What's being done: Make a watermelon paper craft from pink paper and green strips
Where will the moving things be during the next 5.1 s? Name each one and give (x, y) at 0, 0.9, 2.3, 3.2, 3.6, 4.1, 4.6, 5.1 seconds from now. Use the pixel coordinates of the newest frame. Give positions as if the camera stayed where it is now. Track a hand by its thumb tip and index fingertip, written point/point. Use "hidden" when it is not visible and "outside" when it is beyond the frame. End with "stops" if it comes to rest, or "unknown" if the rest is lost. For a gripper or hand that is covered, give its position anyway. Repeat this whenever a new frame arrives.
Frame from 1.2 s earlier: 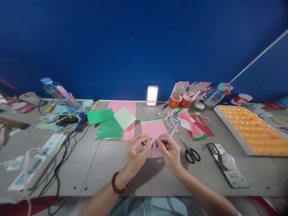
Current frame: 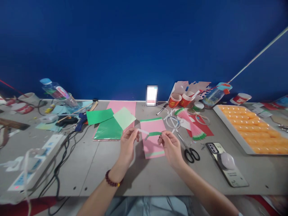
green paper strip: (156, 134) (174, 124) (152, 156) (160, 149) (159, 151) (161, 177) (155, 156) (155, 146)
white tape backing strip: (139, 132) (116, 124) (113, 132) stops
pink paper sheet with green edge: (154, 139) (154, 139) (154, 139) (154, 139) (154, 139) (155, 136) (153, 132) (153, 132)
left hand: (138, 130)/(137, 134) (112, 123)/(110, 125) (156, 147)/(154, 154) (158, 149)/(159, 149) (158, 148)/(158, 145) (152, 145)/(153, 137) (155, 139)/(162, 142) (152, 145)/(154, 144)
right hand: (163, 134)/(162, 137) (184, 123)/(182, 127) (164, 148)/(164, 150) (167, 148)/(168, 148) (168, 150)/(169, 153) (182, 169)/(183, 170) (174, 153)/(174, 155) (165, 147)/(165, 149)

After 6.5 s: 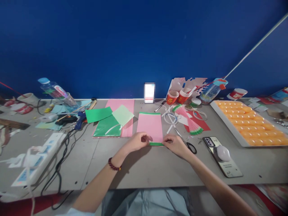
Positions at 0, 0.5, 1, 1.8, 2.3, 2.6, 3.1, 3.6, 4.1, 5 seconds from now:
right hand: (164, 143)/(164, 145) (165, 143)/(163, 146) (164, 143)/(163, 146) (163, 144)/(163, 147) (164, 144)/(163, 147) (164, 144)/(163, 147) (165, 145)/(164, 146) (164, 146)/(160, 148) (163, 150)/(160, 152) (163, 154)/(157, 147)

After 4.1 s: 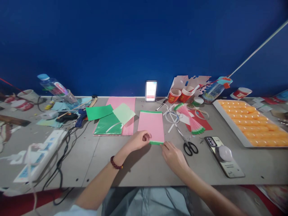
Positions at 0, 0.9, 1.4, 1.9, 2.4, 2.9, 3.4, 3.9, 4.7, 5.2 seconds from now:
left hand: (148, 142)/(150, 139) (148, 142)/(150, 140) (148, 142)/(150, 139) (148, 142)/(150, 139) (148, 142)/(148, 141) (148, 142)/(148, 141) (148, 143)/(148, 141) (145, 142)/(144, 140) stops
right hand: (164, 149)/(161, 151) (164, 153)/(158, 146) (163, 154)/(157, 145) (162, 153)/(155, 146) (162, 153)/(154, 144) (161, 153)/(153, 144) (160, 152)/(152, 144) (160, 152)/(153, 144) (159, 154)/(150, 144) (159, 153)/(150, 144)

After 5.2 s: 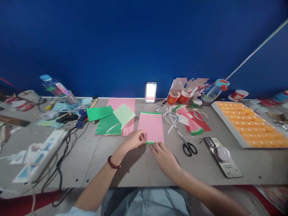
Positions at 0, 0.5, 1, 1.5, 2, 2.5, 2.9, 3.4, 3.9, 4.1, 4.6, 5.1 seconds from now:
left hand: (145, 143)/(144, 139) (144, 143)/(144, 139) (139, 142)/(143, 138) (139, 141)/(143, 138) (139, 142)/(143, 138) (140, 142)/(141, 138) (137, 141)/(139, 137) (135, 142)/(141, 142) (139, 155)/(144, 145) (139, 157)/(142, 144) (141, 156)/(144, 145) (146, 162)/(146, 147)
right hand: (159, 153)/(150, 145) (155, 152)/(148, 145) (154, 152)/(147, 145) (154, 151)/(145, 144) (152, 151)/(145, 146) (152, 151)/(144, 144) (151, 151)/(144, 145) (151, 151)/(145, 147) (156, 152)/(145, 144) (167, 150)/(156, 143) (166, 157)/(156, 150) (163, 158)/(156, 150)

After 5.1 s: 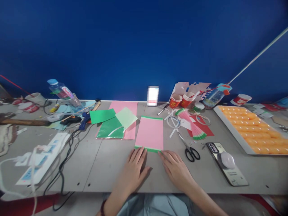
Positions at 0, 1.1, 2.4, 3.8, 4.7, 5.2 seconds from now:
green paper strip: (150, 150) (155, 140) stops
pink paper sheet with green edge: (150, 134) (156, 122) stops
black marker pen: (163, 110) (165, 106) (177, 103) (174, 141) (160, 128) (160, 129)
left hand: (148, 167)/(148, 151) (148, 168)/(151, 152) (145, 168)/(151, 155) (150, 156)/(151, 152) (154, 149)/(154, 146) (154, 149)/(154, 146)
right hand: (166, 163)/(158, 154) (164, 116)/(159, 113) (175, 103)/(174, 104) (164, 137)/(162, 138) (150, 128)/(155, 133) (151, 129)/(155, 134)

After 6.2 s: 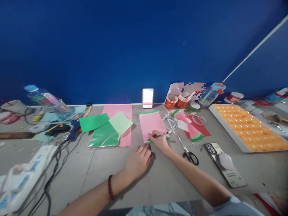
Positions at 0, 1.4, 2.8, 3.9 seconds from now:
black marker pen: (160, 134) (162, 134) (164, 134) (166, 132)
right hand: (149, 134)/(154, 139) (151, 133)/(156, 139) (153, 133)/(158, 138) (155, 132)/(160, 137)

